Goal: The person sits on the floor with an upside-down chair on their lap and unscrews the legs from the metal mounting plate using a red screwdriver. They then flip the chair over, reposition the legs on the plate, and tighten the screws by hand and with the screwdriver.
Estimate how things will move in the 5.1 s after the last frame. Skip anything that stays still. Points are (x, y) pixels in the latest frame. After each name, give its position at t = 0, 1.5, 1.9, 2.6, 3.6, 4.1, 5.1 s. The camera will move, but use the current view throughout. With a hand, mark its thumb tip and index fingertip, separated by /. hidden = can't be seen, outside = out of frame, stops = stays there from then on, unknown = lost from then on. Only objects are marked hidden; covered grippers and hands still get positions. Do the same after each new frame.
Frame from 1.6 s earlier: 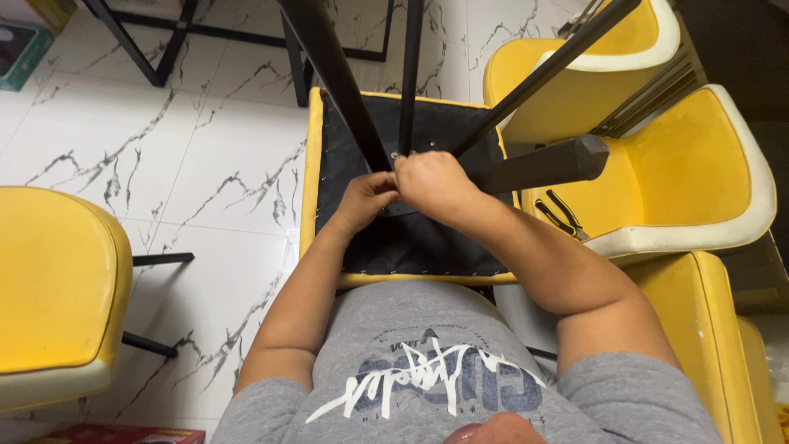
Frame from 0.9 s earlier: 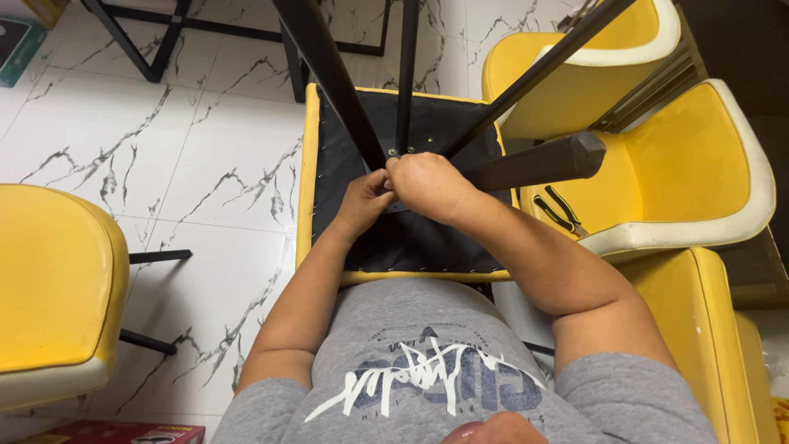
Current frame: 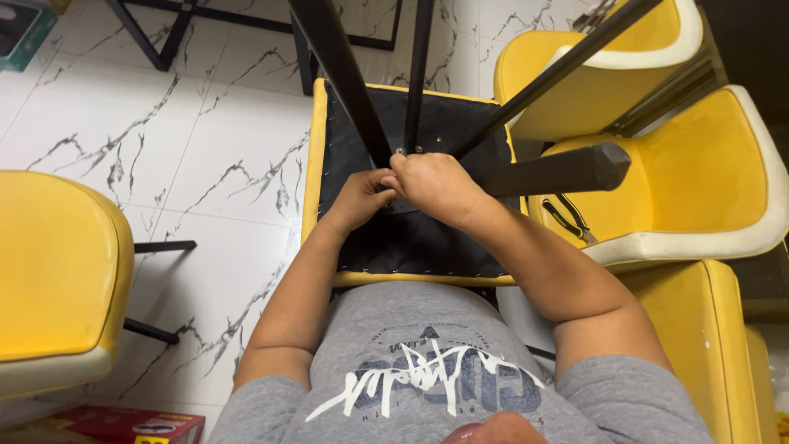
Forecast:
square all-yellow chair: (413, 183) (389, 186) (385, 188) (373, 204) (337, 185) (341, 162) (283, 189)
red screwdriver: hidden (518, 236) hidden hidden (483, 211) (476, 207) (401, 175)
left hand: (395, 195)/(402, 189) (318, 292)/(262, 242) (314, 312)/(297, 287) (314, 337)/(289, 321) (272, 334)/(229, 329) (271, 302)/(231, 292) (251, 288)/(207, 292)
right hand: (383, 180)/(405, 174) (499, 235)/(506, 219) (497, 215)/(497, 203) (475, 199)/(467, 187) (469, 161)/(468, 173) (457, 175)/(449, 149) (371, 164)/(372, 160)

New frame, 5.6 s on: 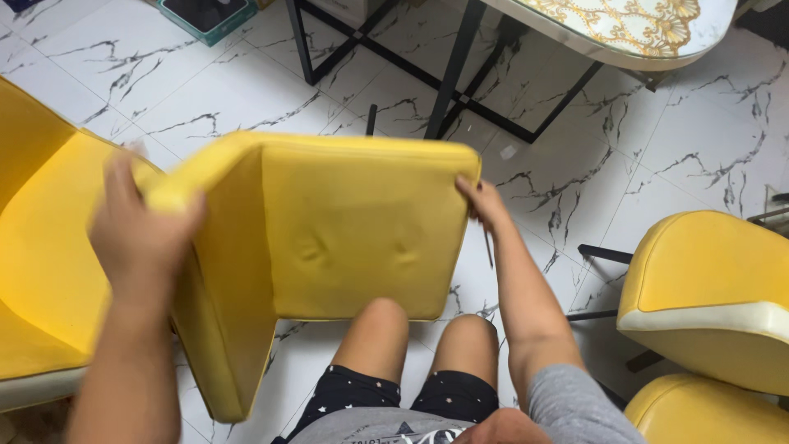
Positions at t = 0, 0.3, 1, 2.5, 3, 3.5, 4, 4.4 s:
square all-yellow chair: (339, 228) (336, 184) (348, 212) (349, 161) (334, 157) (316, 134) (314, 107) (279, 79)
red screwdriver: (487, 241) (472, 169) (465, 131) (448, 209) (389, 263) (400, 189) (397, 142) (349, 117)
left hand: (193, 199)/(140, 168) (184, 78)/(170, 67) (207, 79)/(170, 72) (287, 149)/(288, 156) (293, 176)/(289, 167) (288, 132)/(232, 137) (289, 92)/(234, 98) (226, 46)/(178, 51)
right hand: (457, 182)/(459, 192) (448, 128)/(454, 147) (442, 123)/(455, 135) (428, 202)/(442, 189) (366, 272)/(371, 223) (373, 200)/(378, 154) (371, 152)/(376, 106) (321, 123)/(331, 72)

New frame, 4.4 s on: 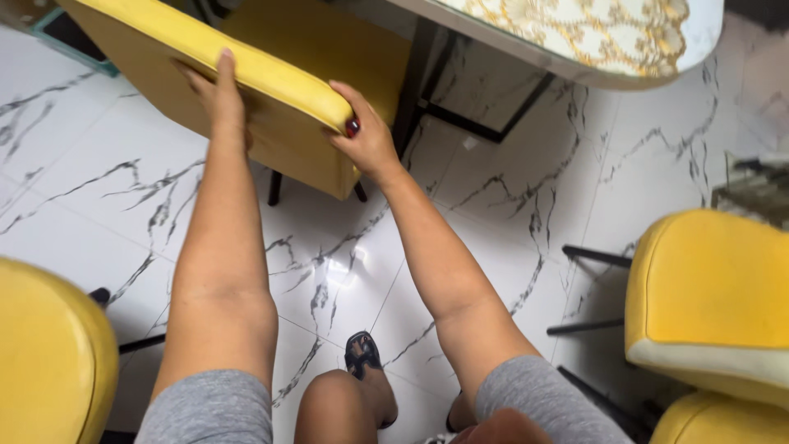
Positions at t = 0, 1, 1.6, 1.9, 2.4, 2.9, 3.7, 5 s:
square all-yellow chair: (277, 86) hidden (485, 269) stops
yellow chair with white trim: (47, 358) (47, 358) (28, 318) (50, 290) (144, 295) (143, 355) (208, 318) (360, 259)
red screwdriver: (353, 127) hidden (481, 249) (516, 254) (469, 267) (396, 251) (351, 264) (509, 257)
left hand: (225, 55)/(175, 60) (247, 265)/(222, 255) (130, 363)/(137, 337) (119, 358)/(144, 337) (238, 329)/(250, 313) (318, 243)/(295, 213) (52, 253)/outside (232, 314)/(139, 312)

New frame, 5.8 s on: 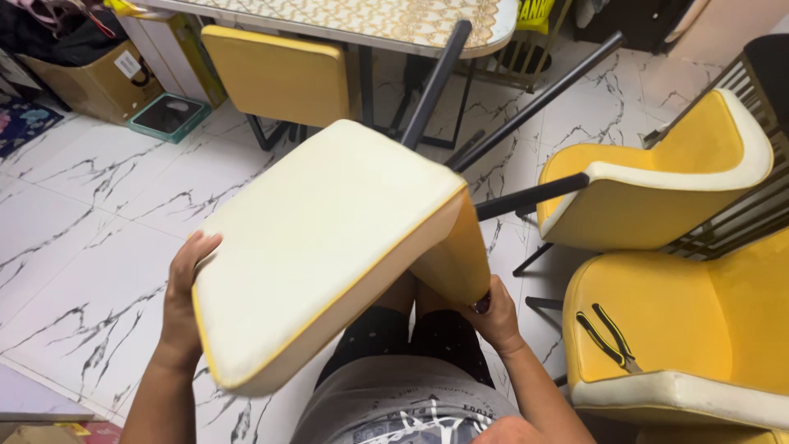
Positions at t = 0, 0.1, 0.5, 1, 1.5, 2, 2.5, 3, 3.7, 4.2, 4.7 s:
yellow chair with white trim: (382, 241) (374, 255) (332, 277) (334, 298) (343, 287) (364, 282) (386, 292) (401, 294) (408, 302) (403, 302) (400, 302)
red screwdriver: (481, 305) (476, 311) (447, 310) (457, 303) (454, 316) hidden hidden hidden (545, 311) (437, 198) (427, 198)
left hand: (247, 291)/(210, 241) (236, 311)/(203, 264) (194, 385)/(187, 343) (173, 331)/(135, 292) (261, 164)/(263, 173) (336, 167)/(325, 169) (379, 185)/(369, 186) (404, 232)/(393, 228) (406, 246)/(396, 238) (407, 232)/(419, 218) (414, 230)/(422, 226)
right hand: (457, 300)/(477, 284) (453, 307)/(470, 288) (428, 317)/(434, 292) (421, 325)/(416, 306) (409, 351)/(402, 329) (438, 307)/(451, 263) (466, 344)/(471, 317) (477, 377)/(482, 345) (525, 317)/(531, 298) (424, 195)/(430, 187) (413, 193)/(421, 189)

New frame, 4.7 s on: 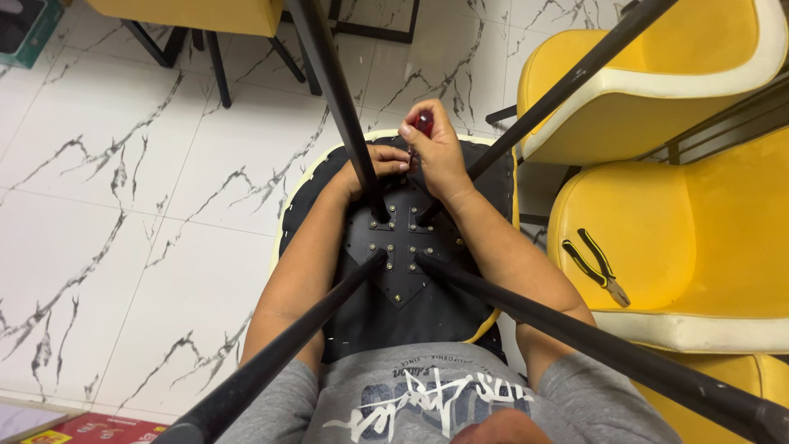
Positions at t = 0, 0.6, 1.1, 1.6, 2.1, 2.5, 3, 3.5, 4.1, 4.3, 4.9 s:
red screwdriver: (422, 131) (418, 129) (417, 131) (410, 153) (408, 156) (414, 156) (416, 146) (412, 154) (408, 153) (410, 155) (416, 143)
right hand: (404, 127)/(413, 120) (402, 125)/(412, 118) (402, 130)/(409, 124) (399, 104)/(403, 105) (390, 116)/(390, 120) (404, 139)/(424, 128) (398, 140)/(398, 125) (396, 113)/(402, 131) (391, 116)/(387, 119) (398, 122)/(394, 119) (402, 122)/(404, 109)

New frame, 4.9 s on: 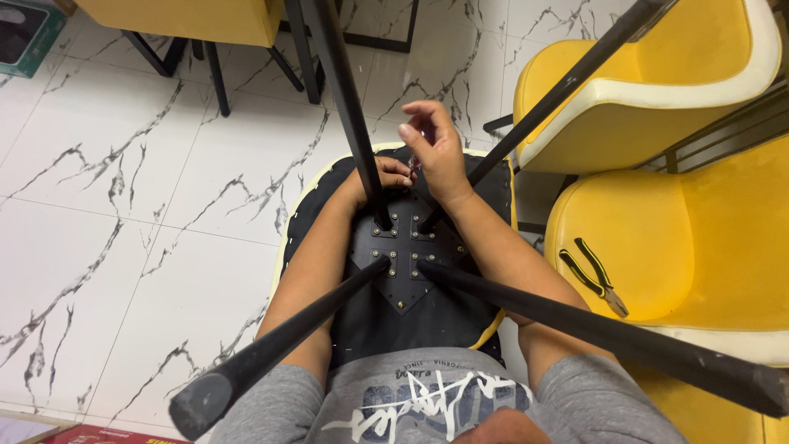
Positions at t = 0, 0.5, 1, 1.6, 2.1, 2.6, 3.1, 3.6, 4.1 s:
right hand: (403, 130)/(405, 118) (401, 114)/(402, 112) (398, 124)/(397, 122) (401, 147)/(412, 134) (409, 151)/(423, 134) (410, 159)/(418, 137) (416, 163)/(422, 146) (410, 155)/(426, 143) (401, 151)/(424, 136)

